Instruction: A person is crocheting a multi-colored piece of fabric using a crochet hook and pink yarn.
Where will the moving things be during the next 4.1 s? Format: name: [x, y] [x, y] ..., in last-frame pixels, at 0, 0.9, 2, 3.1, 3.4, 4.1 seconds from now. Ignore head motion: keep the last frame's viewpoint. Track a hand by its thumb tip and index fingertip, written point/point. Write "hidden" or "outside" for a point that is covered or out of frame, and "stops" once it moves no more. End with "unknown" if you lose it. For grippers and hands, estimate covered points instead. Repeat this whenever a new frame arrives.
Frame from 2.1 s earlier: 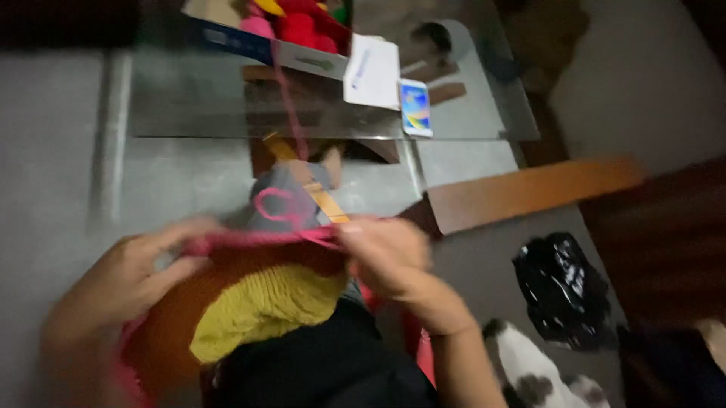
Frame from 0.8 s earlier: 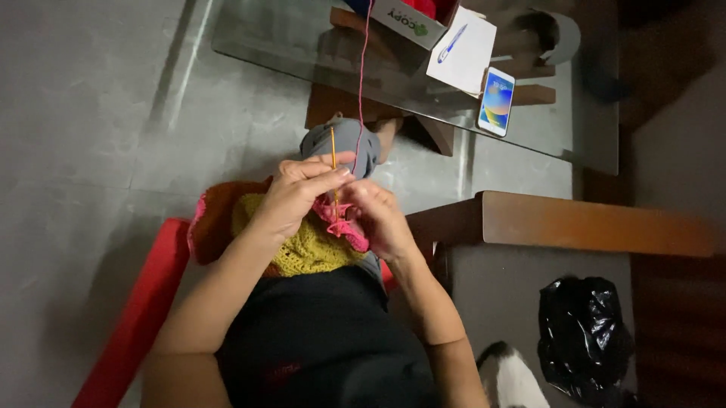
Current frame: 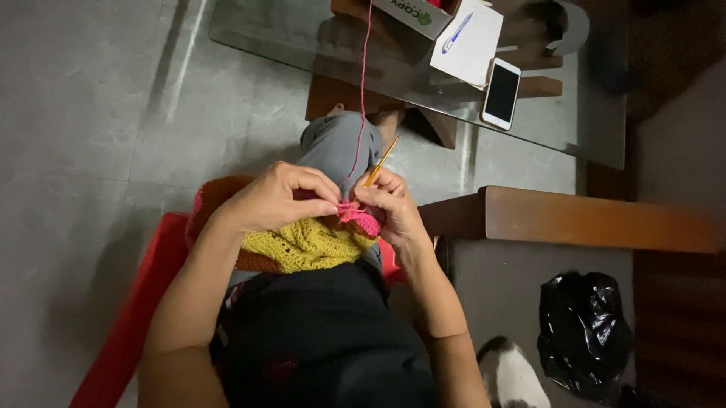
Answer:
yellow, brown and pink crocheted fabric: [289, 235] [288, 233] [300, 237] [298, 237] [315, 244] [378, 228]
orange crochet hook: [374, 173] [379, 165] [332, 243] [390, 211] [418, 203] [475, 186]
pink yarn strand: [363, 125] [361, 106] [331, 127] [333, 128] [335, 130] [327, 136]
left hand: [334, 212]/[340, 210] [346, 210]/[351, 154] [334, 202]/[336, 195] [364, 223]/[361, 203] [348, 220]/[354, 213] [330, 210]/[334, 227]
right hand: [354, 189]/[357, 192] [370, 171]/[369, 175] [323, 242]/[332, 200] [371, 206]/[367, 204] [409, 195]/[400, 200] [441, 174]/[434, 177]

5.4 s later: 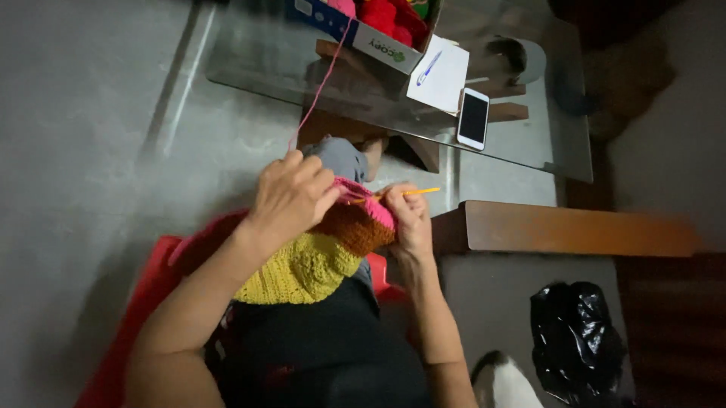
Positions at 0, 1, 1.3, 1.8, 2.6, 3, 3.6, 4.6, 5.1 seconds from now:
yellow, brown and pink crocheted fabric: [304, 247] [290, 240] stops
orange crochet hook: [397, 195] [412, 239] [416, 228] [411, 259] [423, 227] [419, 229] [414, 226] [410, 254] [420, 240]
pink yarn strand: [301, 127] [356, 144] [356, 145] [357, 146] stops
left hand: [337, 190]/[319, 188] [381, 240]/[365, 171] [376, 248]/[365, 175] [379, 251]/[370, 185] [364, 246]/[370, 206] [366, 253]/[372, 207] [363, 256]/[372, 213] [364, 247]/[361, 228] [358, 237]/[335, 173]
right hand: [390, 189]/[388, 197] [393, 227]/[394, 221] [412, 219]/[404, 222] [395, 240]/[393, 231] [422, 219]/[408, 226] [417, 221]/[404, 227] [416, 216]/[401, 224] [425, 263]/[404, 254] [416, 235]/[402, 238]

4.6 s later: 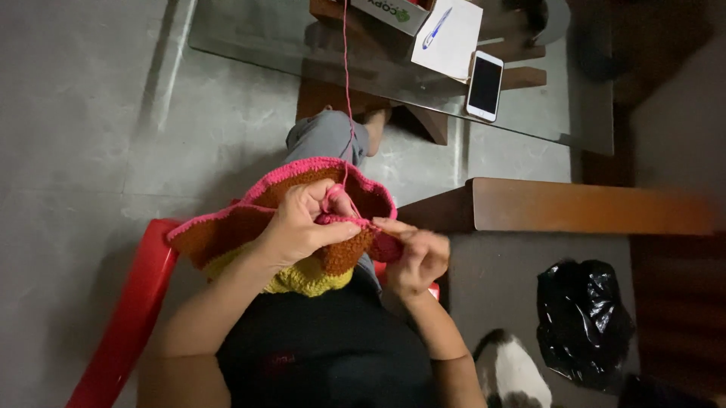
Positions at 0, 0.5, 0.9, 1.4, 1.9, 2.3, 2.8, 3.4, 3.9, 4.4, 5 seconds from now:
yellow, brown and pink crocheted fabric: [280, 228] [279, 230] [292, 236] [293, 235] [282, 229] stops
orange crochet hook: [408, 240] [420, 224] [413, 214] [409, 217] [410, 216] [402, 215] [411, 220] [390, 237] [406, 226] [423, 217] [411, 235]
pink yarn strand: [351, 127] [345, 126] [332, 125] [325, 117] [340, 114] [340, 115] [346, 116] [349, 118] [344, 117] stops
left hand: [359, 233]/[356, 212] [352, 222]/[326, 152] [335, 205]/[325, 218] [341, 218]/[318, 231] [361, 231]/[340, 163] [368, 235]/[348, 152] [364, 242]/[334, 160] [367, 242]/[339, 162] [366, 236]/[332, 157] [361, 226]/[336, 157] [349, 219]/[331, 157]
right hand: [424, 250]/[403, 239] [415, 219]/[400, 221] [421, 206]/[403, 210] [419, 207]/[402, 212] [412, 210]/[395, 212] [413, 207]/[396, 208] [411, 215]/[396, 217] [379, 237]/[374, 229] [395, 218]/[387, 214] [429, 215]/[408, 214] [415, 235]/[400, 228]

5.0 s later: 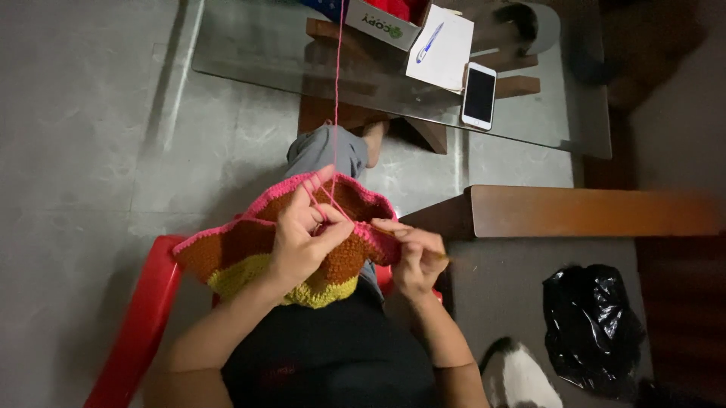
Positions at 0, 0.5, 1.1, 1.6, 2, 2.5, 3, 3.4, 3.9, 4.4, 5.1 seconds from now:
orange crochet hook: [408, 241] [418, 228] [412, 225] [409, 226] [410, 229] [413, 252] [411, 225] [409, 245] [403, 253] [417, 221] [383, 258]
left hand: [347, 228]/[327, 168] [356, 223]/[320, 157] [357, 223]/[317, 154] [371, 251]/[335, 167] [352, 206]/[348, 186] [369, 242]/[358, 169] [370, 246]/[356, 178] [374, 249]/[355, 179] [373, 249]/[370, 218] [369, 253]/[370, 201] [365, 244]/[368, 196]
right hand: [412, 242]/[398, 236] [415, 226]/[397, 226] [421, 222]/[402, 220] [417, 222]/[400, 221] [418, 222]/[400, 226] [393, 241]/[389, 228] [421, 217]/[405, 218] [392, 238]/[385, 223] [382, 234]/[372, 220] [425, 212]/[408, 219] [364, 246]/[367, 241]

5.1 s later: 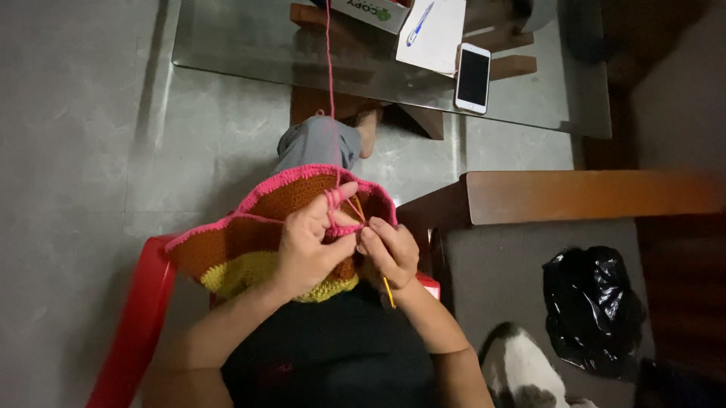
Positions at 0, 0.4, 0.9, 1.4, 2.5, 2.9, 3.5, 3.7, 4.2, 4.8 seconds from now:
orange crochet hook: [375, 252] [414, 250] [385, 243] [420, 253] [411, 254] [416, 248] [415, 231] [413, 230] [406, 223] [391, 238]
left hand: [356, 238]/[357, 189] [354, 238]/[349, 212] [360, 236]/[328, 168] [353, 246]/[341, 170] [349, 245]/[356, 182] [355, 244]/[364, 185] [364, 249]/[362, 185] [357, 247]/[362, 187] [362, 244]/[358, 184] [357, 243]/[343, 174]
right hand: [355, 240]/[359, 235] [419, 249]/[399, 246] [365, 232]/[368, 225] [419, 253]/[393, 244] [409, 258]/[388, 243] [419, 246]/[399, 238] [420, 230]/[399, 229] [422, 229]/[402, 229] [414, 220]/[397, 221] [362, 226]/[361, 219]

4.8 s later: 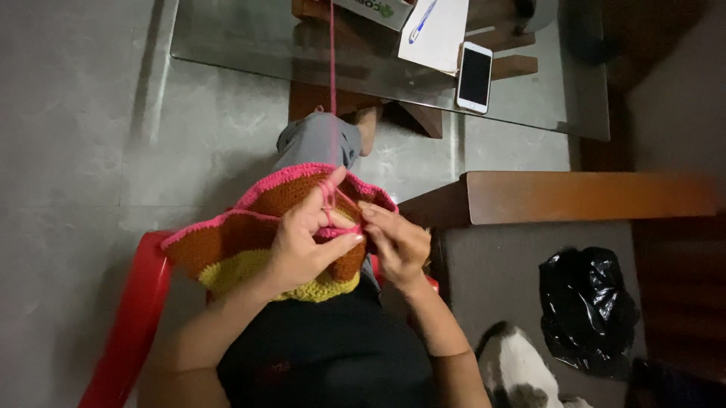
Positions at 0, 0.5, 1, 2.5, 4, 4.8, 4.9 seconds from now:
orange crochet hook: [391, 236] [402, 216] [415, 220] [395, 245] [397, 248] [411, 261] [414, 257]
left hand: [358, 240]/[344, 170] [354, 235]/[354, 190] [347, 235]/[351, 198] [357, 229]/[317, 160] [358, 242]/[350, 175] [361, 242]/[358, 172] [361, 246]/[359, 176]
right hand: [362, 224]/[361, 216] [410, 206]/[391, 211] [414, 215]/[399, 219] [371, 239]/[366, 228] [385, 242]/[375, 235] [403, 258]/[387, 244] [406, 256]/[389, 243]

